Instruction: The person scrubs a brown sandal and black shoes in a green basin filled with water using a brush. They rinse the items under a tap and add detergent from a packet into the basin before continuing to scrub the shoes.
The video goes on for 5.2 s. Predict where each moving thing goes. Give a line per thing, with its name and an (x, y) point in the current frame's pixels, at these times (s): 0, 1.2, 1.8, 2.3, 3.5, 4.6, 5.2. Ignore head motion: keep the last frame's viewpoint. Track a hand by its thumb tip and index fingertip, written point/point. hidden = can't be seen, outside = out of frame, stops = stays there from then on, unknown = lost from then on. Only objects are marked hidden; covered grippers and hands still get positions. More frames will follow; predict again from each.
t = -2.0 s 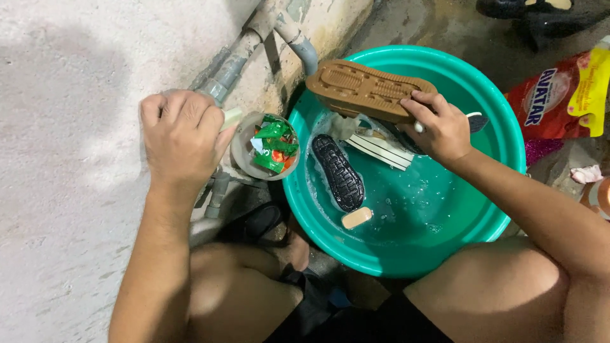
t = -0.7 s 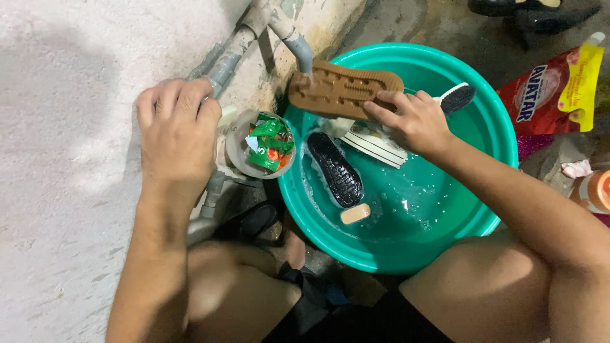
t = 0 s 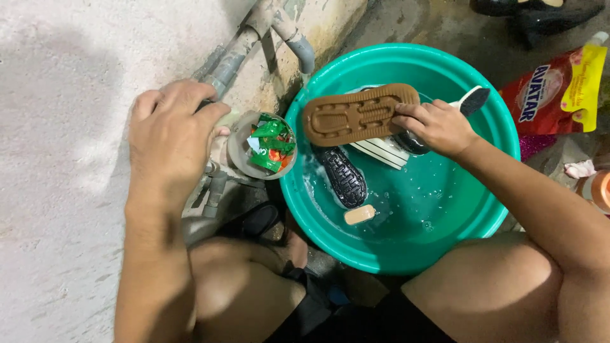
brown slide sandal with bear decoration: (360, 114) (576, 121) (551, 210) (493, 234) (496, 247) stops
white scrub brush with black bristles: (462, 105) outside (606, 309) (598, 263) (457, 157) (413, 171) (419, 204)
left hand: (235, 126)/(229, 112) (373, 137)/(375, 120) (396, 142)/(393, 124) (396, 143)/(393, 127) (339, 149)/(337, 134) (344, 138)/(343, 124) (349, 141)/(348, 126)
right hand: (409, 123)/(398, 116) outside (595, 231)/(583, 247) (516, 227)/(522, 224) (465, 142)/(474, 139) (427, 174)/(429, 169) (436, 200)/(434, 194)

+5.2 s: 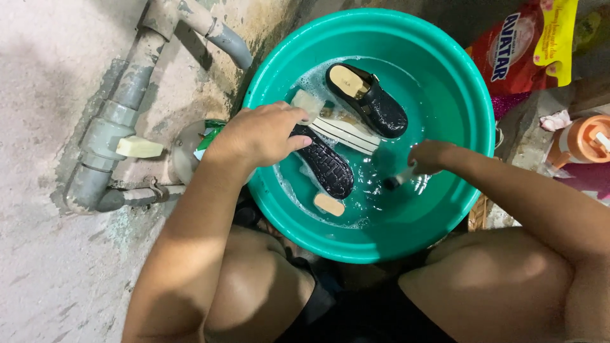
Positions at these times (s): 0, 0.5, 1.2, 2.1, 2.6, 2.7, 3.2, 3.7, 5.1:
white scrub brush with black bristles: (400, 178) (407, 151) (404, 150) (403, 178) (413, 173) (413, 178) (403, 135) (398, 209) (398, 209)
left hand: (308, 138)/(307, 119) (310, 141)/(311, 119) (311, 140)/(310, 122) (306, 138)/(307, 123) (308, 137)/(307, 125) (310, 140)/(308, 129) (380, 160)/(370, 131) (368, 141)/(354, 136) (377, 114)/(366, 117)
right hand: (416, 174)/(413, 168) (428, 154)/(426, 145) (426, 151)/(431, 152) (405, 166)/(409, 162) (423, 169)/(429, 167) (421, 170)/(418, 159) (422, 122)/(419, 111) (442, 78)/(437, 75) outside

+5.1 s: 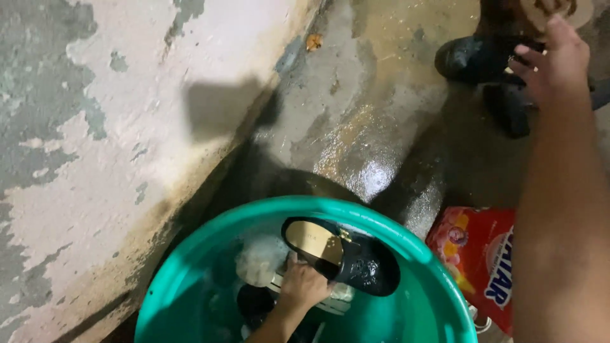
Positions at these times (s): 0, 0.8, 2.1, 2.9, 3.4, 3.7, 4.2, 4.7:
tan sandal with buckle strap: (556, 13) (511, 22) (470, 123) outside outside outside outside outside
black mule with beige insole: (486, 59) (480, 67) (449, 198) outside outside outside outside outside
black ballet flat: (519, 105) (575, 102) (501, 200) outside outside outside outside outside
left hand: (335, 280)/(322, 275) (336, 281)/(315, 281) (324, 306)/(308, 290) outside outside outside outside outside
right hand: (554, 22)/(551, 17) (516, 52)/(545, 53) (525, 169)/(532, 152) outside outside outside outside outside

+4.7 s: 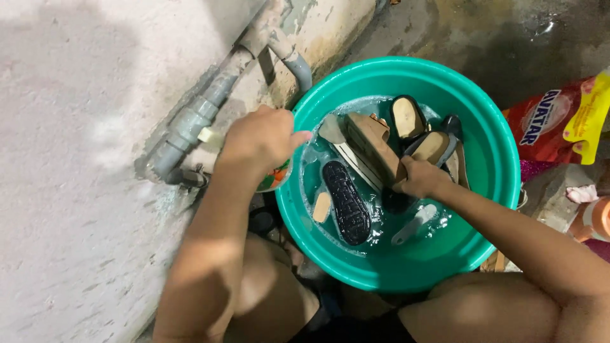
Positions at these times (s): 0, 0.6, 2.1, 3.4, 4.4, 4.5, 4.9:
tan sandal with buckle strap: (374, 150) (384, 131) (352, 133) (397, 155) (353, 126) (350, 122) (323, 120)
black mule with beige insole: (422, 160) (402, 221) stops
left hand: (304, 136)/(284, 154) (223, 148)/(239, 142) (218, 129)/(239, 123) (389, 159)/(389, 142) (333, 134)/(326, 87) (340, 140)/(346, 92) (322, 112)/(313, 97)
right hand: (399, 183)/(400, 165) (419, 135)/(424, 134) (389, 136)/(387, 135) (403, 179)/(402, 159) (361, 130)/(383, 130) (350, 128)/(369, 117) (383, 136)/(386, 120)

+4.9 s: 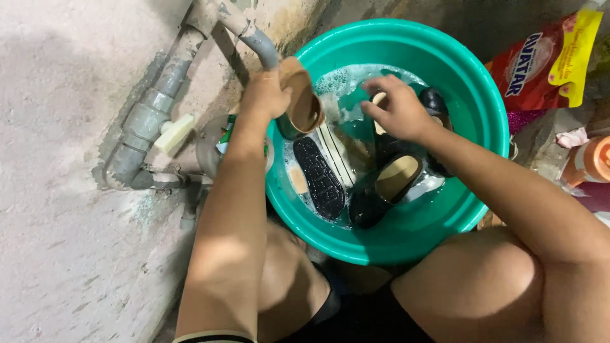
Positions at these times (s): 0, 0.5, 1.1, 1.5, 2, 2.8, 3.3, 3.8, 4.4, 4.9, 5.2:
tan sandal with buckle strap: (298, 97) (301, 117) (308, 102) (299, 104) (291, 97) (300, 108) (301, 111) (305, 85) (299, 97) (304, 95) (299, 94)
left hand: (295, 88)/(284, 74) (300, 103)/(290, 82) (288, 87)/(302, 62) (302, 96)/(282, 79) (271, 82)/(262, 82) (271, 98)/(299, 84) (288, 95)/(286, 40) (284, 70)/(273, 60) (258, 85)/(252, 71) (261, 81)/(250, 69) (269, 84)/(273, 66)
right hand: (362, 105)/(364, 87) (402, 159)/(405, 151) (409, 162)/(405, 151) (411, 162)/(407, 153) (405, 160)/(407, 153) (410, 164)/(408, 156) (411, 164)/(410, 155) (400, 160)/(401, 152) (392, 158)/(393, 151) stops

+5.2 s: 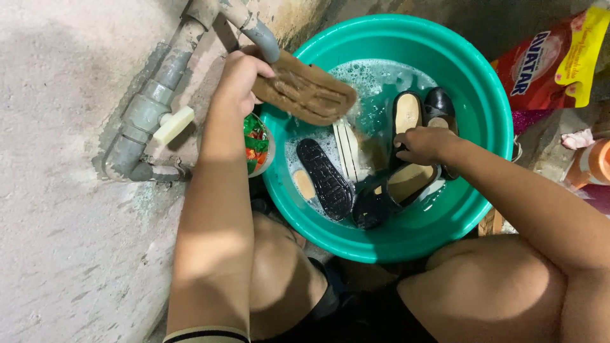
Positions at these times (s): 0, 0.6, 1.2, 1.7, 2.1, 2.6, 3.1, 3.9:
tan sandal with buckle strap: (301, 88) (304, 105) (308, 107) (297, 96) (317, 92) (298, 98) (293, 113) (300, 111)
left hand: (271, 77)/(275, 59) (285, 98)/(305, 92) (300, 94)/(299, 94) (284, 68)/(279, 61) (283, 59)/(280, 60) (292, 83)/(267, 73) (277, 90)/(275, 85) (278, 109)/(281, 94)
right hand: (397, 155)/(397, 146) (402, 156)/(401, 146) (408, 155)/(409, 146) (407, 157)/(408, 147) (406, 157)/(406, 148) (389, 144)/(389, 136) (288, 53)/(286, 55) (167, 153)/(195, 113)

